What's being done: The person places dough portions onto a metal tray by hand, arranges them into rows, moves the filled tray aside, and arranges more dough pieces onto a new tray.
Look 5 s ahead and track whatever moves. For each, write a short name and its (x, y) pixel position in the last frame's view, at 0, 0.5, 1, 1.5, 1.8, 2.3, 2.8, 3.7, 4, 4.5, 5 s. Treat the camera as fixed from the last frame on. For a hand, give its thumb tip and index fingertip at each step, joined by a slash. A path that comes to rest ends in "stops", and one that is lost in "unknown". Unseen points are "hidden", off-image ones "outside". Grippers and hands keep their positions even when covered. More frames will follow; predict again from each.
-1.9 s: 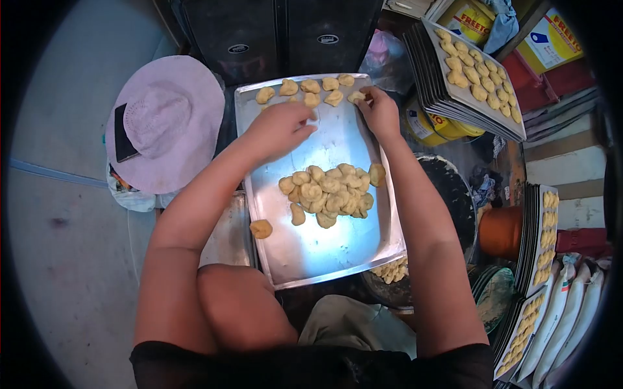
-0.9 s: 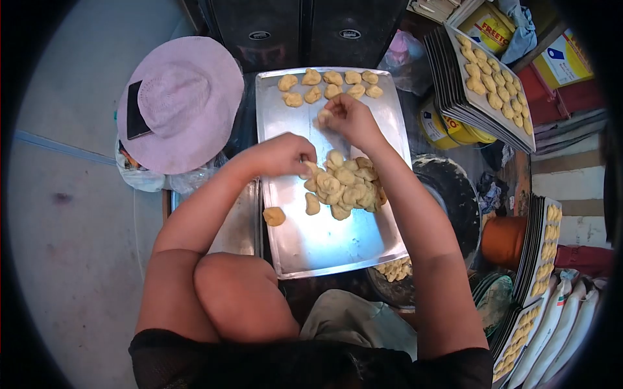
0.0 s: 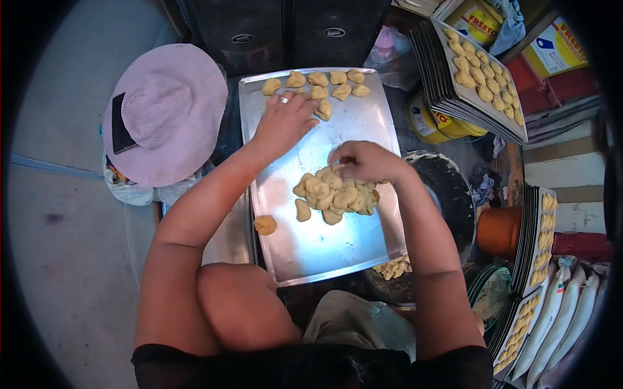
yellow dough piece: (338, 168) (355, 126) (363, 106) stops
yellow dough piece: (265, 225) (265, 225) (265, 225) (282, 186) hidden hidden hidden hidden hidden hidden (286, 139)
yellow dough piece: hidden hidden hidden hidden (326, 177) (341, 159) (364, 149) hidden hidden (349, 127) (367, 123)
left hand: (315, 122)/(314, 112) (333, 120)/(336, 110) (315, 145)/(317, 129) (283, 193)/(286, 181) (293, 151)/(292, 135) (313, 147)/(323, 132) (331, 140)/(333, 129) (310, 144)/(310, 128) (309, 142)/(308, 124) (323, 150)/(332, 135) (314, 204)/(318, 183)
right hand: (342, 170)/(338, 159) (345, 132)/(355, 116) (377, 130)/(384, 116) (308, 146)/(311, 133) (320, 191)/(314, 168) (342, 170)/(340, 154) (369, 146)/(367, 144) (332, 132)/(324, 112) (329, 116)/(325, 102) (349, 140)/(345, 122) (369, 117)/(378, 98)

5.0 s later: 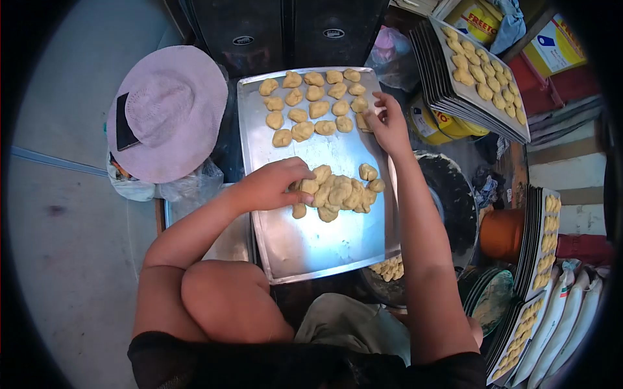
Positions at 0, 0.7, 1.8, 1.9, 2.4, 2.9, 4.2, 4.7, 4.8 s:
yellow dough piece: (309, 186) (284, 157) stops
yellow dough piece: (299, 210) (299, 210) (299, 210) (299, 210) (299, 210) (299, 210) (299, 206) (284, 179) (288, 176)
yellow dough piece: hidden hidden hidden hidden hidden hidden hidden (309, 196) (310, 176)
left hand: (308, 201)/(312, 180) (282, 167)/(282, 154) (277, 163)/(275, 147) (268, 144)/(264, 129) (263, 128)/(264, 117) (281, 162)/(281, 150) (299, 213)/(304, 201) (288, 190)/(284, 173) (287, 190)/(286, 172)
right hand: (364, 115)/(374, 96) (307, 166)/(308, 152) (279, 103)/(265, 91) (281, 90)/(268, 81) (287, 137)/(280, 129) (325, 155)/(324, 142) (347, 189)/(346, 169) (312, 200)/(311, 184) (312, 187)/(312, 168)

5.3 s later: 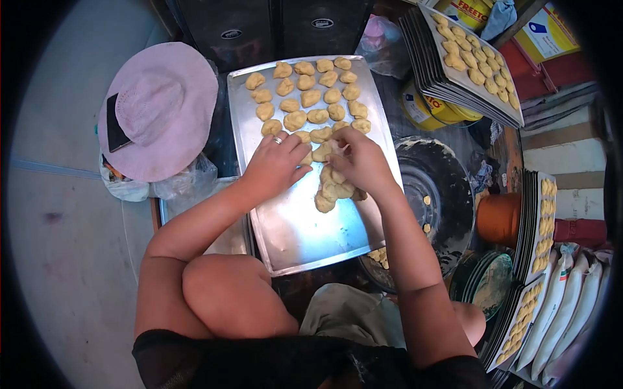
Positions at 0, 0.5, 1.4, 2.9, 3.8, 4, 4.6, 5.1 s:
yellow dough piece: hidden hidden hidden (337, 172) (356, 172) stops
yellow dough piece: hidden hidden hidden hidden (382, 172) (370, 165) stops
yellow dough piece: hidden hidden hidden hidden (347, 200) (351, 204) (287, 206) hidden
yellow dough piece: hidden hidden hidden hidden hidden hidden (312, 225) (314, 204)
yellow dough piece: hidden hidden hidden hidden (368, 218) (368, 218) (353, 212) (340, 206)
left hand: (306, 165)/(307, 151) (319, 168)/(325, 161) (295, 207)/(297, 196) (316, 191)/(319, 175) (342, 194)/(352, 179) (349, 211)/(354, 197) (287, 209)/(285, 198) (309, 212)/(311, 201)
right hand: (333, 159)/(335, 142) (352, 154)/(360, 139) (343, 221)/(339, 194) (344, 181)/(349, 168) (386, 180)/(385, 170) (377, 170)/(375, 159) (314, 236)/(318, 219) (344, 212)/(346, 197)

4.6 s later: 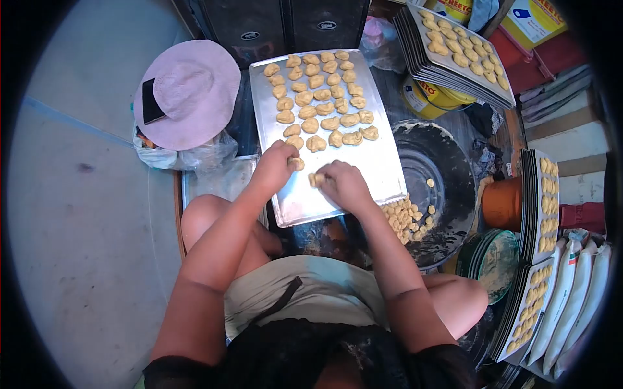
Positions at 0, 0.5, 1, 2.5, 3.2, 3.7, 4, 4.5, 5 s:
yellow dough piece: (316, 179) (318, 162) stops
yellow dough piece: (350, 163) (339, 160) stops
handful of dough pieces: hidden hidden hidden (406, 216) (323, 173) (313, 166) (320, 174) (316, 181) (284, 170)
left hand: (296, 165)/(294, 156) (314, 168)/(316, 159) (317, 148)/(322, 141) (295, 151)/(289, 142) (320, 145)/(340, 147) (321, 147)/(320, 149) (325, 146)/(331, 159) (324, 188)/(314, 183) (287, 180)/(288, 167)
right hand: (318, 187)/(322, 173) (343, 166)/(345, 154) (350, 149)/(344, 141) (395, 224)/(397, 221) (328, 177)/(325, 156) (362, 158)/(367, 154) (359, 159)/(361, 148) (378, 155)/(372, 147) (309, 197)/(308, 186)

